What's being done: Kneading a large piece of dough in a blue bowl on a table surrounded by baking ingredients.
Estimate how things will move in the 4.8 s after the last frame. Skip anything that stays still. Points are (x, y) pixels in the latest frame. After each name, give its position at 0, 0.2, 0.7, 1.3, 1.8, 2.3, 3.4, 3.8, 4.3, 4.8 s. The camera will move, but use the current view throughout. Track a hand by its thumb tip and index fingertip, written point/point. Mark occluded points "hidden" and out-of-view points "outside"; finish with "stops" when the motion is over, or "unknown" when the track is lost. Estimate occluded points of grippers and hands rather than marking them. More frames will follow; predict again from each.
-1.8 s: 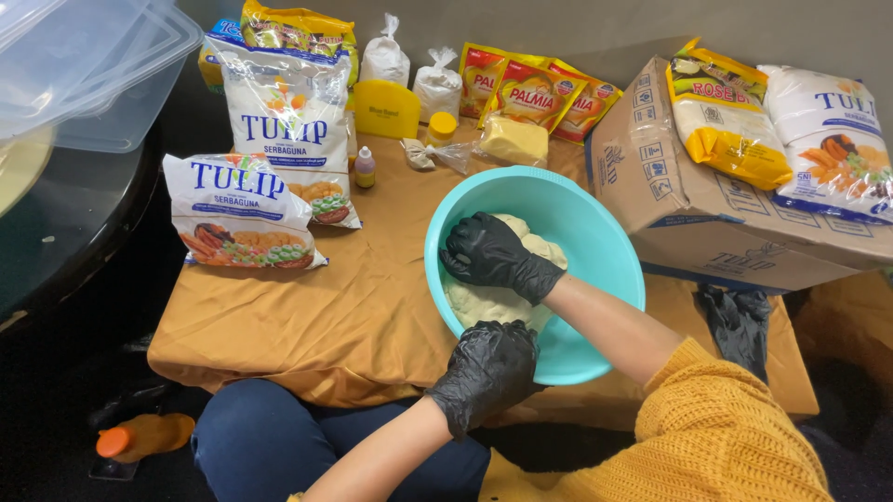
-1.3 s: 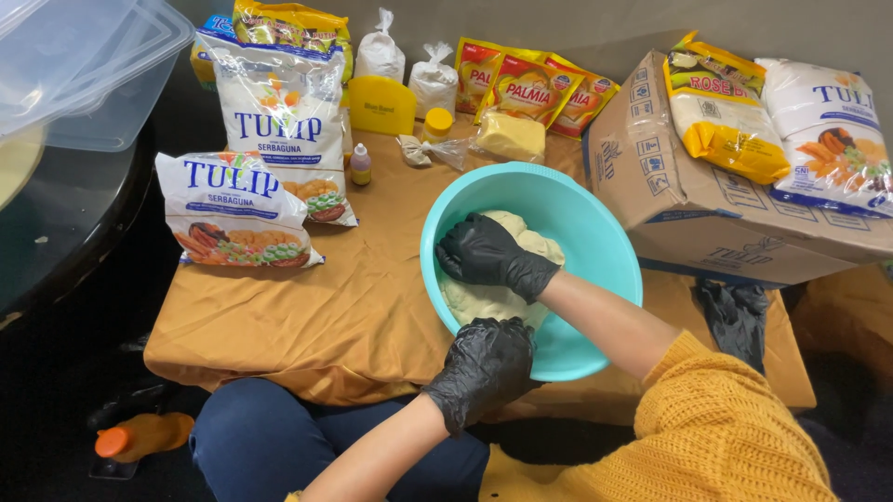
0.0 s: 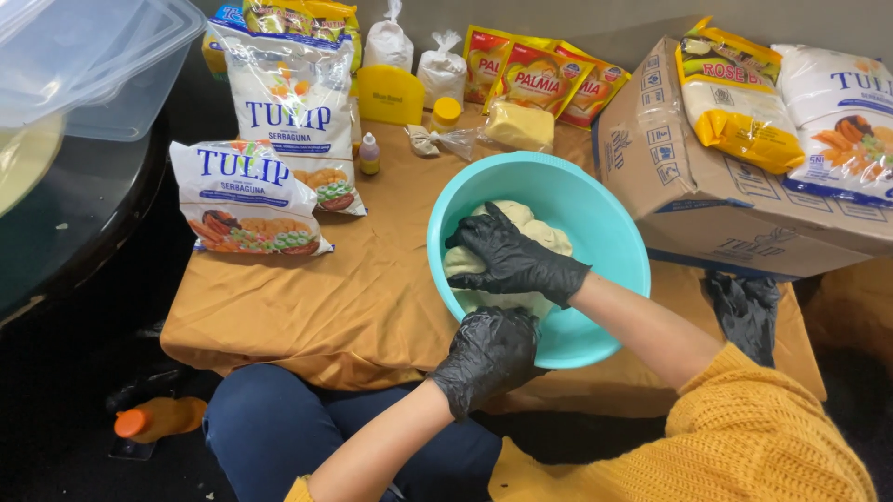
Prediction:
right hand: (450, 281)/(454, 240) (466, 272)/(465, 217) (463, 265)/(476, 226) (440, 264)/(462, 241) (446, 227)/(479, 245) (461, 240)/(473, 229) (462, 246)/(480, 214) (466, 252)/(477, 255) (468, 285)/(462, 219) (513, 289)/(523, 214)

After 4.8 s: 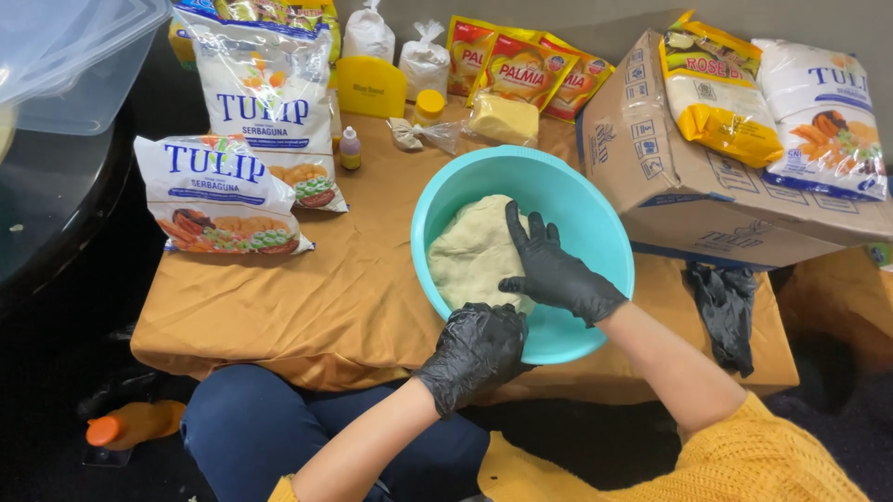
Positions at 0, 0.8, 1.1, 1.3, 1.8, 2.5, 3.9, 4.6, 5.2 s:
left hand: (534, 372)/(515, 315) (490, 325)/(508, 259) (514, 281)/(535, 234) (520, 311)/(546, 243) (544, 292)/(553, 244) (521, 273)/(520, 202) (552, 375)/(525, 323) (559, 356)/(508, 350) (541, 347)/(505, 364)
right hand: (500, 283)/(509, 207) (529, 293)/(527, 259) (552, 275)/(539, 249) (564, 277)/(539, 246) (583, 261)/(582, 235) (597, 262)/(576, 251) (527, 297)/(519, 254) (446, 236)/(454, 233) (442, 241)/(458, 249)

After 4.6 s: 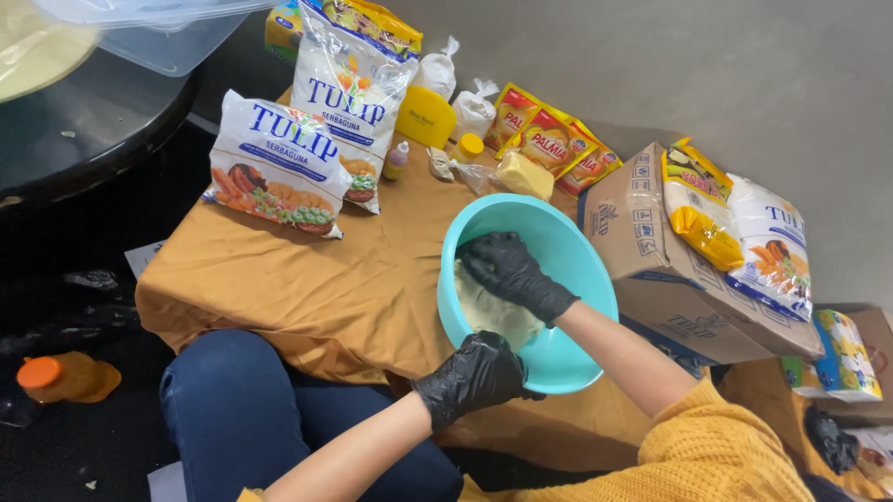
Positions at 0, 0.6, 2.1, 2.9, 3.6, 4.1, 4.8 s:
left hand: (550, 386)/(504, 373) (536, 375)/(500, 385) (533, 399)/(510, 371) (534, 399)/(511, 368) (533, 401)/(509, 372) (531, 401)/(507, 373) (547, 387)/(505, 383)
right hand: (471, 258)/(477, 257) (470, 260)/(484, 270) (443, 281)/(449, 264) (468, 248)/(474, 240) (450, 269)/(458, 259) (447, 279)/(459, 273) (467, 258)/(472, 261)

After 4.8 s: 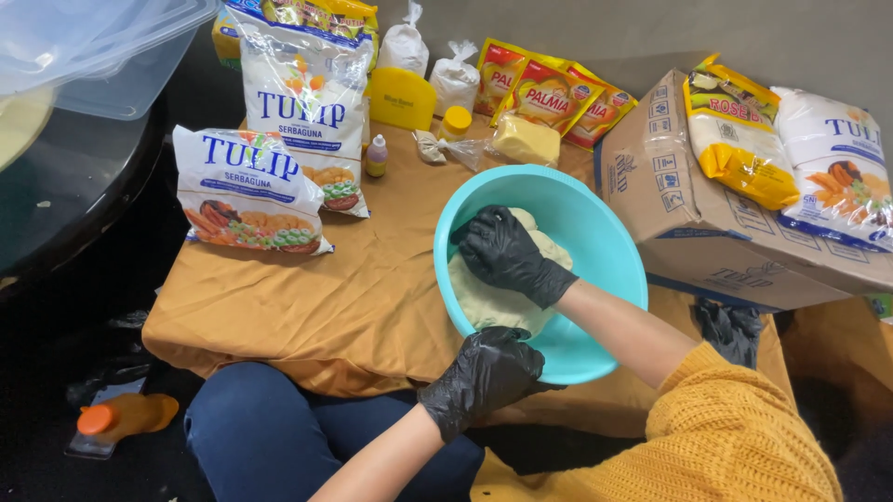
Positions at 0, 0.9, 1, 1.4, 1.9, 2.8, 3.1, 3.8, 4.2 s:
right hand: (461, 250)/(469, 252) (458, 232)/(468, 237) (459, 233)/(469, 238) (446, 263)/(452, 263) (454, 238)/(469, 246) (450, 254)/(460, 250) (452, 247)/(461, 245) (450, 255)/(462, 260) (450, 252)/(465, 247)

